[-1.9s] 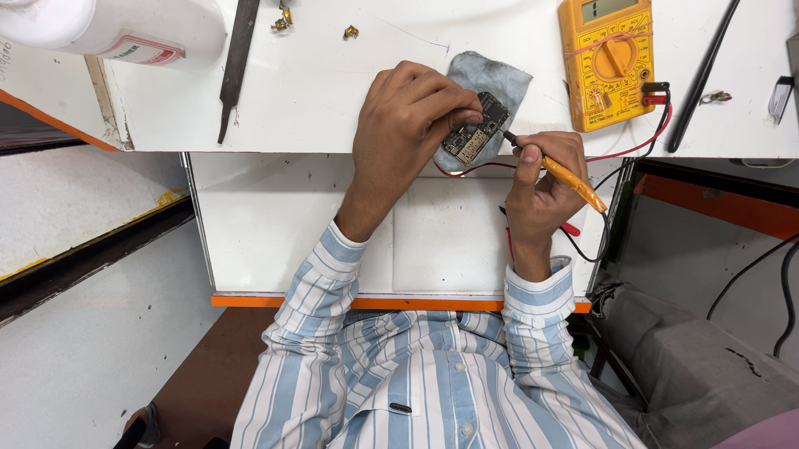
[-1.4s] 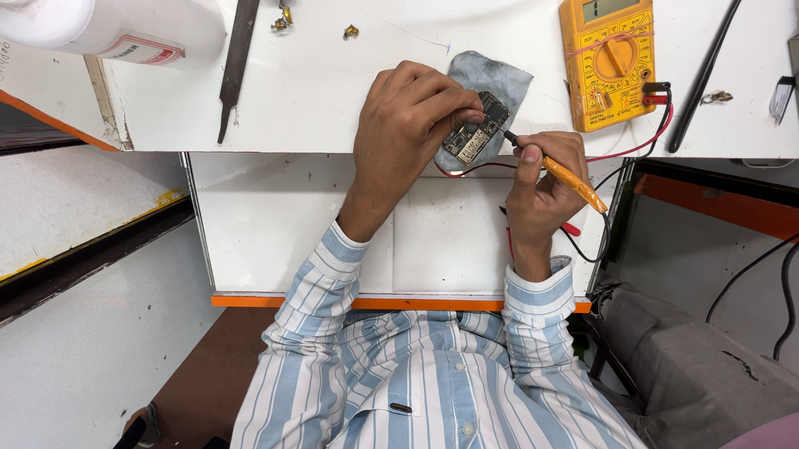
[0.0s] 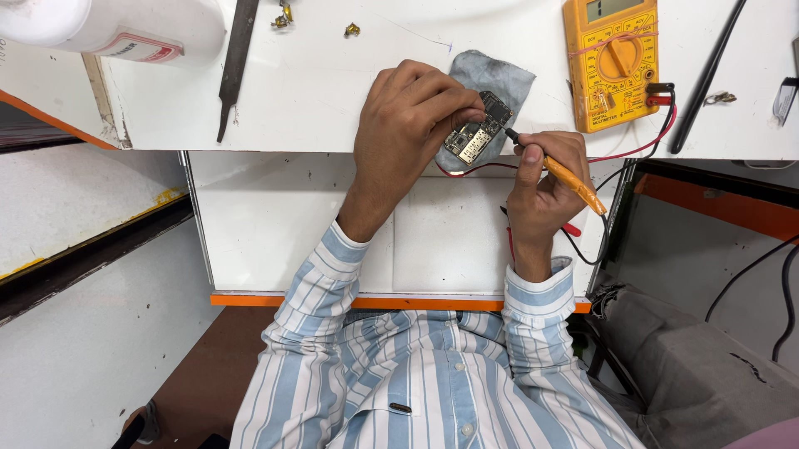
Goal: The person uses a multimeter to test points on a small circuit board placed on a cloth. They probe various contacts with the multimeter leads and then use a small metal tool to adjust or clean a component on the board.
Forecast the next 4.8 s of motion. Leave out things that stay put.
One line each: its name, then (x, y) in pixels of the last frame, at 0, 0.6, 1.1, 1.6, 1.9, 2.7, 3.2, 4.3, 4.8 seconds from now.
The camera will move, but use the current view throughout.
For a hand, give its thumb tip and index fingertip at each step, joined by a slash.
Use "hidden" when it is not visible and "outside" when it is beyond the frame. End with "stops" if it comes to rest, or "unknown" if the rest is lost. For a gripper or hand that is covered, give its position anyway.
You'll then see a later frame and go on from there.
left hand: (482, 118)/(474, 102) (482, 118)/(473, 102) (481, 119)/(473, 103) (483, 119)/(474, 103) (475, 128)/(468, 114) (454, 140)/(456, 128) stops

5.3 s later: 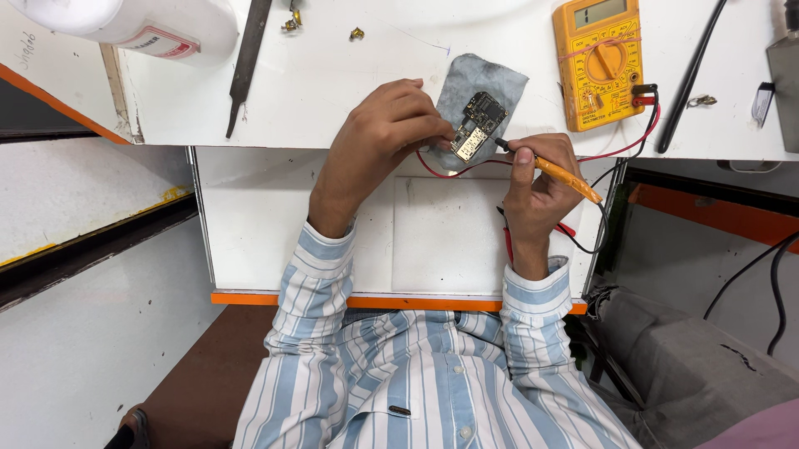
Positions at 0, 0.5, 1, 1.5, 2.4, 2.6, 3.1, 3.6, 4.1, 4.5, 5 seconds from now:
orange-taped multimeter probe with black lead: (554, 171) (556, 171) (555, 170) (557, 172) (557, 173) (556, 173) (555, 172) (556, 171) (556, 171) (561, 171) (539, 181)
right hand: (522, 145)/(515, 145) (523, 143)/(517, 144) (523, 144)/(517, 144) (523, 145)/(518, 145) (523, 147)/(518, 148) (523, 147)/(517, 148) (523, 146)/(517, 148) (524, 146)/(518, 148) (523, 145)/(517, 147) (529, 145)/(523, 143) (505, 157)/(500, 152)

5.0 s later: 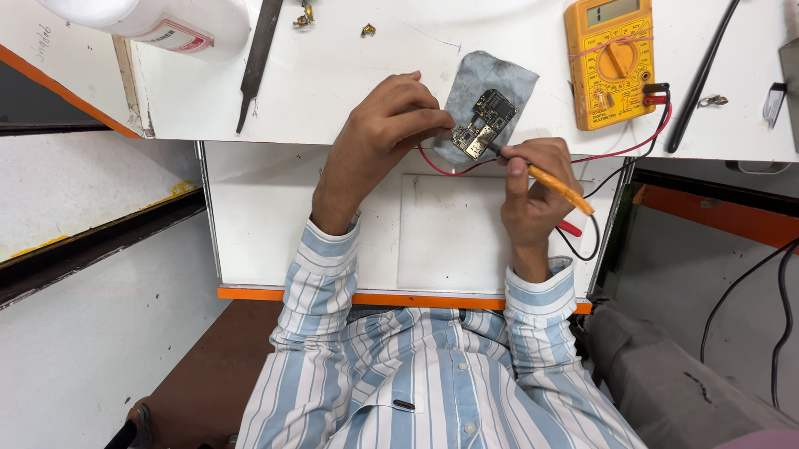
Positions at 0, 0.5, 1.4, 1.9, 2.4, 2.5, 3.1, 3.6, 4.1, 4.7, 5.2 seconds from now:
left hand: (441, 136)/(449, 120) (442, 140)/(452, 128) (446, 140)/(452, 132) stops
right hand: (513, 156)/(508, 151) (502, 154)/(501, 151) (504, 150)/(501, 146) (505, 150)/(500, 148) (505, 150)/(500, 148) (507, 150)/(503, 148) (513, 154)/(509, 150) (513, 153)/(508, 152) (515, 153)/(508, 153) (531, 143)/(527, 136) (525, 139)/(525, 132)

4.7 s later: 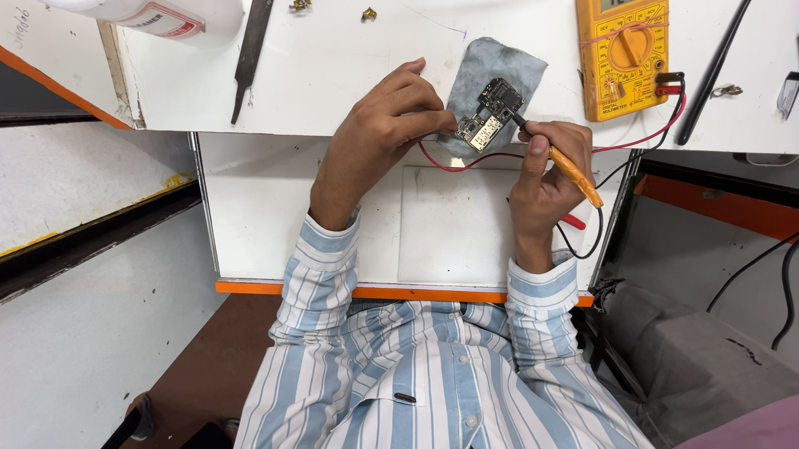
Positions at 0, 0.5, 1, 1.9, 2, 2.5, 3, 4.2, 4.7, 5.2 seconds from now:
orange-taped multimeter probe with black lead: (561, 161) (557, 159) (555, 158) (544, 159) stops
right hand: (535, 133)/(532, 127) (530, 130)/(530, 122) (528, 129)/(526, 124) (516, 126)/(517, 118) (515, 128)/(516, 118) (515, 128)/(516, 119) (514, 128)/(516, 120) stops

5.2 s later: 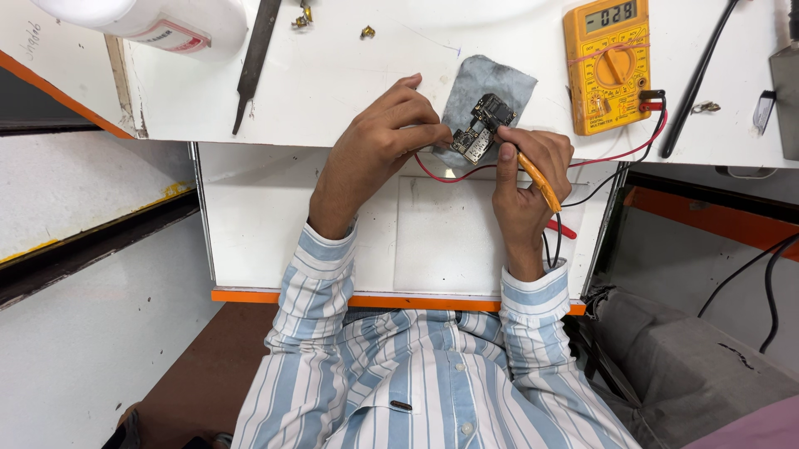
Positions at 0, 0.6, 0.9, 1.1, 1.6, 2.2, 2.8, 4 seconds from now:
orange-taped multimeter probe with black lead: (533, 171) (534, 171) (534, 169) (534, 169) (544, 171) (532, 167) (530, 167) (560, 166)
right hand: (502, 142)/(503, 133) (502, 141)/(505, 133) (503, 142)/(506, 133) (504, 142)/(506, 133) (512, 143)/(512, 134) (501, 141)/(505, 129) (500, 139)/(504, 130) (534, 146)/(533, 131)

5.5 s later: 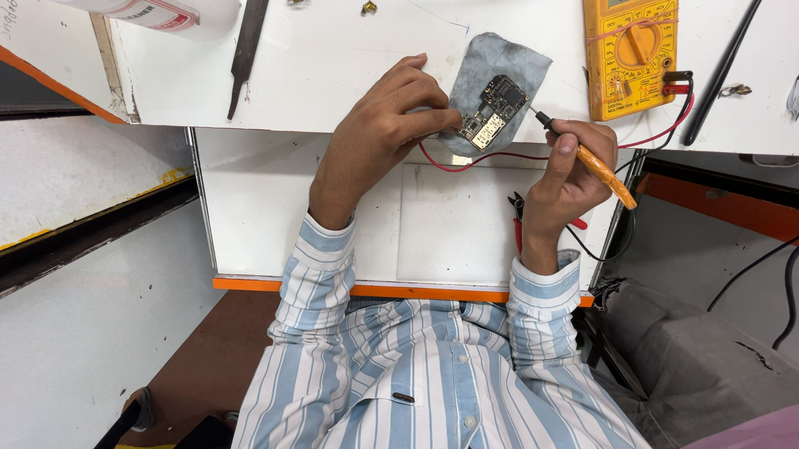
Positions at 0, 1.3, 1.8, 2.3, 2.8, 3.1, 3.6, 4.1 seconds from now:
orange-taped multimeter probe with black lead: (588, 158) (545, 171) (554, 172) (538, 159) (542, 160) (549, 157) (551, 162) (587, 172)
right hand: (570, 134)/(562, 128) (506, 143)/(506, 138) (521, 146)/(516, 139) (512, 127)/(515, 116) (519, 124)/(523, 115) (522, 124)/(526, 115) (523, 127)/(524, 118) (562, 153)/(552, 136)

